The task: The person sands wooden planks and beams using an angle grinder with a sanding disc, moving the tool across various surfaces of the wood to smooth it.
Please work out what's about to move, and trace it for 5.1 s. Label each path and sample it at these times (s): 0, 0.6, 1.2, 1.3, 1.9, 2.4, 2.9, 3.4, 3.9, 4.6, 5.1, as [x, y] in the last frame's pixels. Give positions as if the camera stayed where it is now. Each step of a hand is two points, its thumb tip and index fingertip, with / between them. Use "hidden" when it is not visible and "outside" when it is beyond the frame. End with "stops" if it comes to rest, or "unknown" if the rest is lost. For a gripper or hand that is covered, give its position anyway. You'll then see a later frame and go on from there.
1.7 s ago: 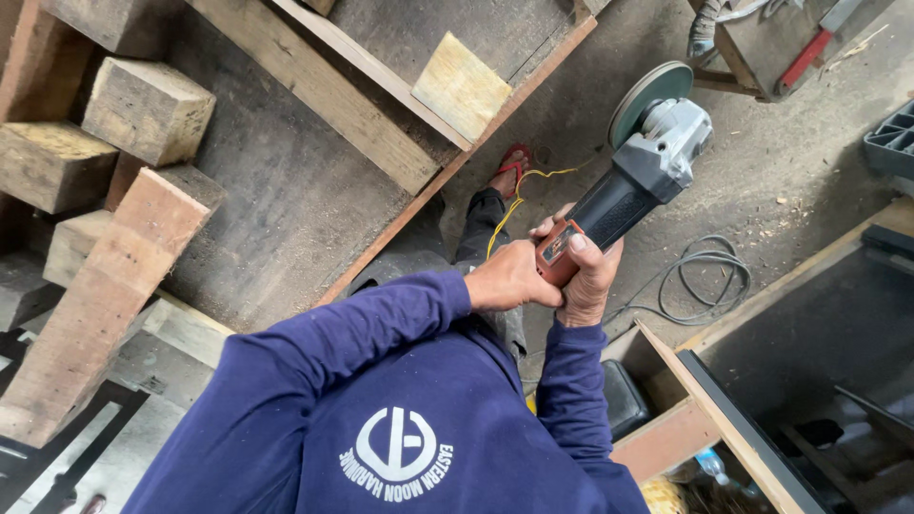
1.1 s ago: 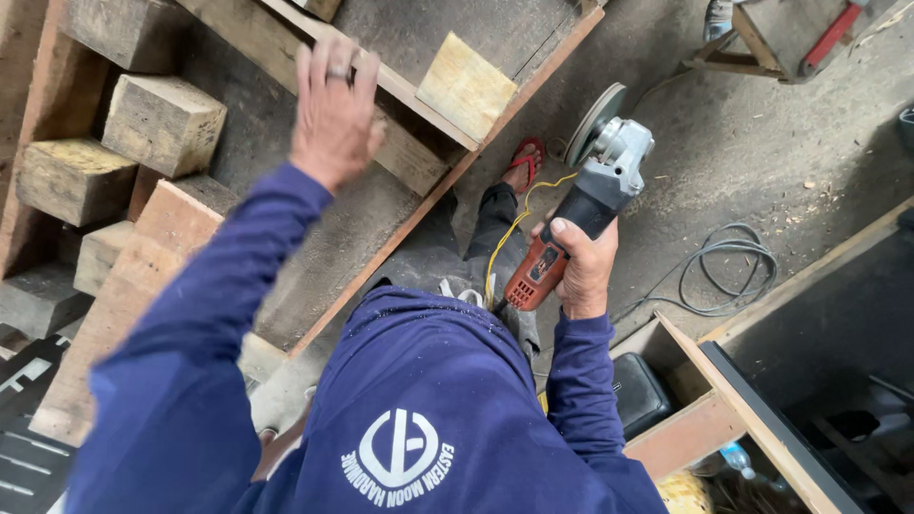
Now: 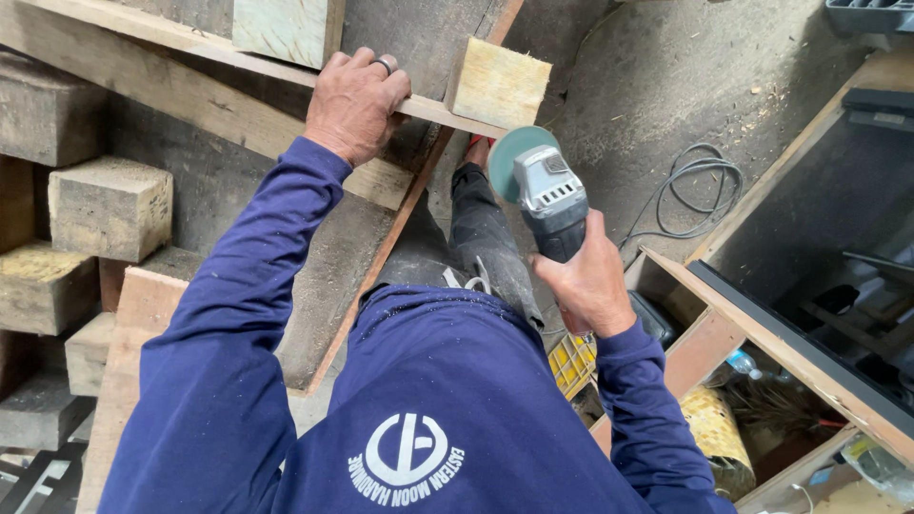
angle grinder with sanding disc: [554, 221] [503, 210] [591, 228] [595, 229] [558, 221] [549, 217] [556, 195] [556, 187] [556, 185] [554, 196] [562, 191]
wooden plank with attached blocks: [278, 50] [283, 41] [307, 53] [323, 54] [377, 86] [373, 82] [376, 81] [375, 85] [370, 81] [374, 80] [370, 71]
left hand: [399, 112]/[398, 95] [377, 113]/[393, 84] [463, 155]/[481, 62] [461, 149]/[489, 69] [473, 162]/[510, 82] [471, 161]/[510, 89] [472, 173]/[509, 94] [471, 171]/[511, 91] [474, 176]/[511, 92] [479, 167]/[514, 88] [475, 161]/[511, 84]
right hand: [534, 258]/[576, 221] [491, 250]/[532, 199] [575, 246]/[584, 215] [578, 245]/[584, 215] [552, 244]/[545, 209] [542, 236]/[537, 202] [547, 217]/[544, 184] [551, 209]/[546, 176] [549, 203]/[546, 173] [545, 213]/[543, 185] [553, 218]/[549, 184]

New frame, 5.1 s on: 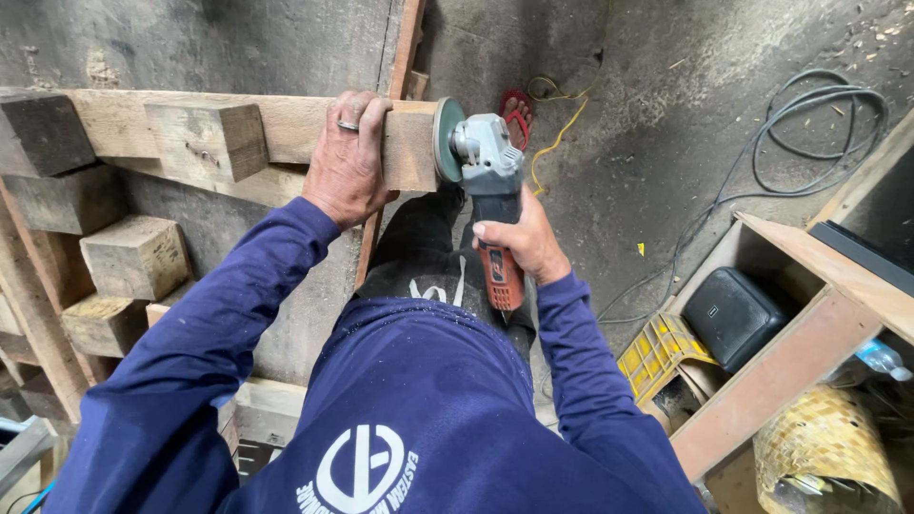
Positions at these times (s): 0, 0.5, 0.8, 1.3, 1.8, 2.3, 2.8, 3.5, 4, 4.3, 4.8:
angle grinder with sanding disc: [494, 197] [494, 225] [495, 216] [493, 192] [497, 213] [495, 208] [492, 231] [490, 240] [493, 213] [495, 198] [499, 207]
right hand: [481, 231]/[485, 190] [478, 250]/[484, 207] [480, 242]/[487, 198] [482, 223]/[488, 190] [488, 235]/[486, 206] [488, 232]/[484, 207] [482, 256]/[482, 221] [477, 269]/[481, 227] [483, 241]/[485, 207] [487, 228]/[486, 200] [495, 232]/[492, 204]

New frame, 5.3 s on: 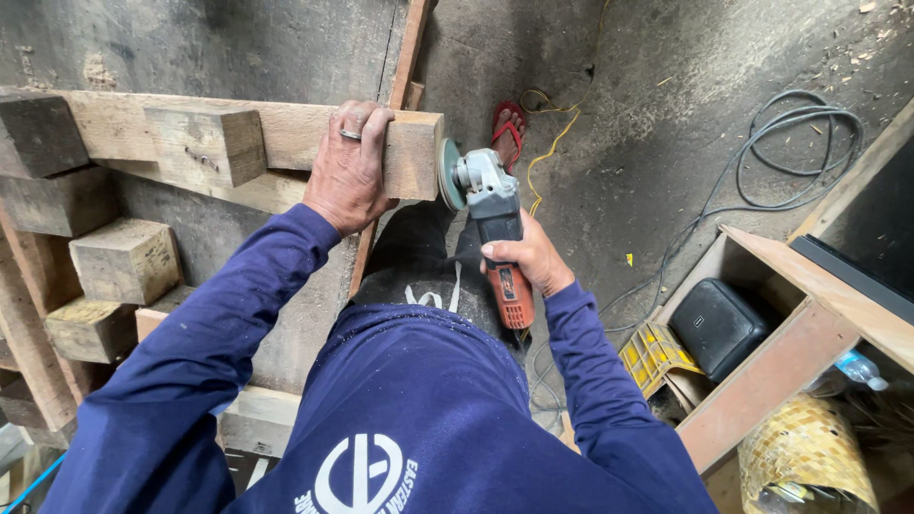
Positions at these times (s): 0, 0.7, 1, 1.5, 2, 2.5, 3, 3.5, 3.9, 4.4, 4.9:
angle grinder with sanding disc: [496, 221] [493, 222] [490, 229] [493, 217] [494, 196] [499, 196] [495, 214] [497, 200] [526, 253] [501, 251] [525, 227]
wooden plank with attached blocks: [206, 138] [206, 141] [206, 139] [206, 141] [203, 130] [205, 134] [202, 137] [202, 146] [185, 154] [160, 140] outside
left hand: [397, 191]/[391, 110] [395, 194]/[391, 111] [397, 194]/[391, 111] [397, 190]/[390, 107] [394, 189]/[390, 104] [398, 188]/[391, 105] [396, 193]/[389, 109] [398, 187]/[383, 101] [329, 204]/[277, 169] [211, 146]/[226, 84] outside
right hand: [489, 245]/[486, 214] [481, 249]/[485, 210] [478, 257]/[481, 220] [483, 245]/[484, 209] [483, 230]/[482, 196] [490, 220]/[488, 191] [489, 237]/[483, 215] [492, 225]/[487, 207] [514, 280]/[513, 260] [491, 275]/[489, 252] [517, 244]/[510, 228]

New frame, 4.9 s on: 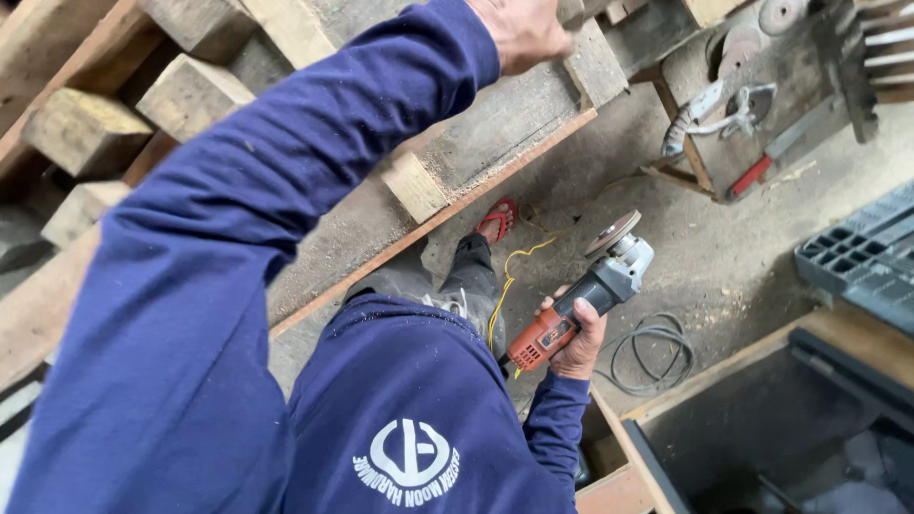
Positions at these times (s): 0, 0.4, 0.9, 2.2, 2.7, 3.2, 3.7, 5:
angle grinder with sanding disc: [588, 296] [627, 272] [621, 276] [545, 279] [547, 268] [546, 279] [555, 275] [552, 269]
wooden plank with attached blocks: [550, 21] [439, 76] [433, 60] [452, 73] stops
left hand: [556, 34]/[535, 31] [448, 9]/outside [525, 108]/[518, 92] [556, 155]/[548, 149] stops
right hand: [581, 303]/[570, 290] [621, 283]/[610, 272] [608, 286]/[598, 277] [539, 290]/[533, 269] [541, 281]/[532, 263] [541, 289]/[534, 271] [547, 289]/[541, 266] [547, 279]/[539, 260]

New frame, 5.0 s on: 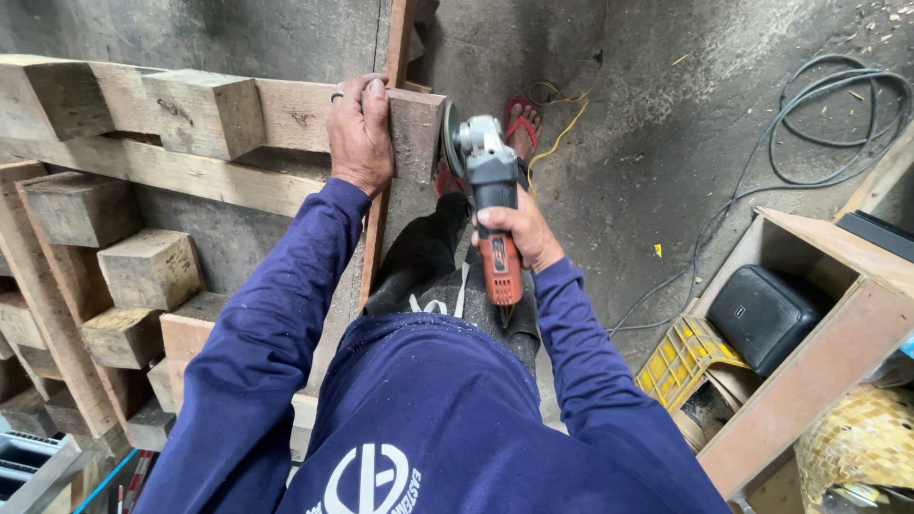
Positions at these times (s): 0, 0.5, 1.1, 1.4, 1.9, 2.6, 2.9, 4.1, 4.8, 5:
angle grinder with sanding disc: [493, 193] [487, 190] [480, 213] [478, 216] [479, 222] [480, 212] [478, 221] [490, 213] [506, 227] [507, 219]
wooden plank with attached blocks: [206, 111] [202, 108] [203, 112] [200, 99] [201, 107] [196, 105] [199, 107] [204, 112] [228, 104] [227, 86]
left hand: [376, 83]/[381, 78] [375, 80]/[380, 76] [375, 86]/[381, 83] [373, 77]/[381, 75] [374, 82]/[382, 79] [376, 84]/[382, 80] [375, 82]/[382, 79] [374, 83]/[379, 79] [324, 138]/[336, 128] [375, 245]/[383, 232]
right hand: [486, 213]/[480, 191] [474, 209]/[478, 178] [466, 232]/[472, 203] [465, 243]/[470, 213] [464, 246]/[471, 216] [466, 234]/[475, 205] [465, 245]/[472, 217] [482, 234]/[478, 204] [492, 255]/[503, 223] [480, 259]/[502, 202]

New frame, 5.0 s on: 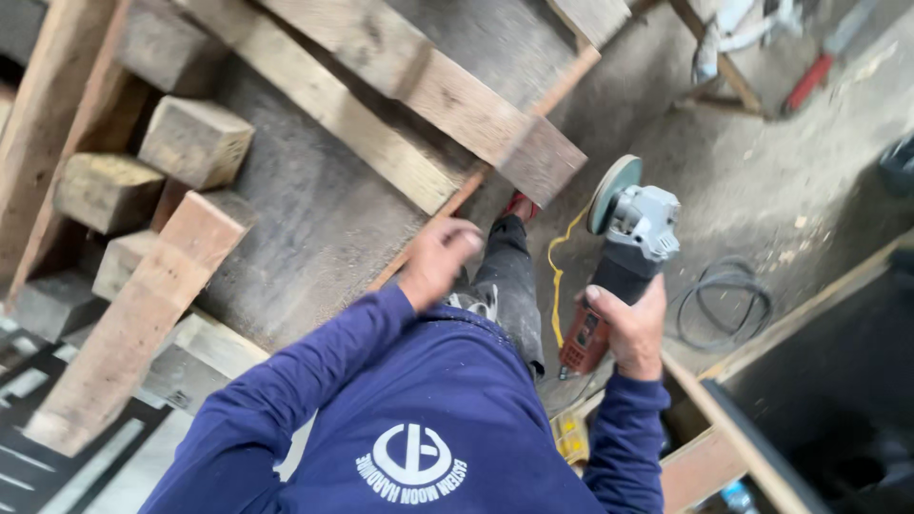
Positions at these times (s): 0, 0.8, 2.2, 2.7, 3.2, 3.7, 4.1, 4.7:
angle grinder with sanding disc: [623, 268] [442, 107] [407, 92] [421, 94] [405, 69] [404, 72] [406, 65] [395, 88]
left hand: [480, 237]/[482, 229] [468, 106]/[474, 93] [427, 92]/[434, 82] [440, 97]/[448, 87] [430, 66]/[437, 57] [433, 69]/[440, 62] [421, 57]/[429, 54] [417, 74]/[419, 66]
right hand: [591, 288]/[615, 254] [470, 174]/[466, 72] [450, 162]/[447, 73] [471, 166]/[472, 83] [449, 140]/[447, 47] [443, 141]/[438, 47] [446, 134]/[451, 46] [436, 153]/[426, 63]

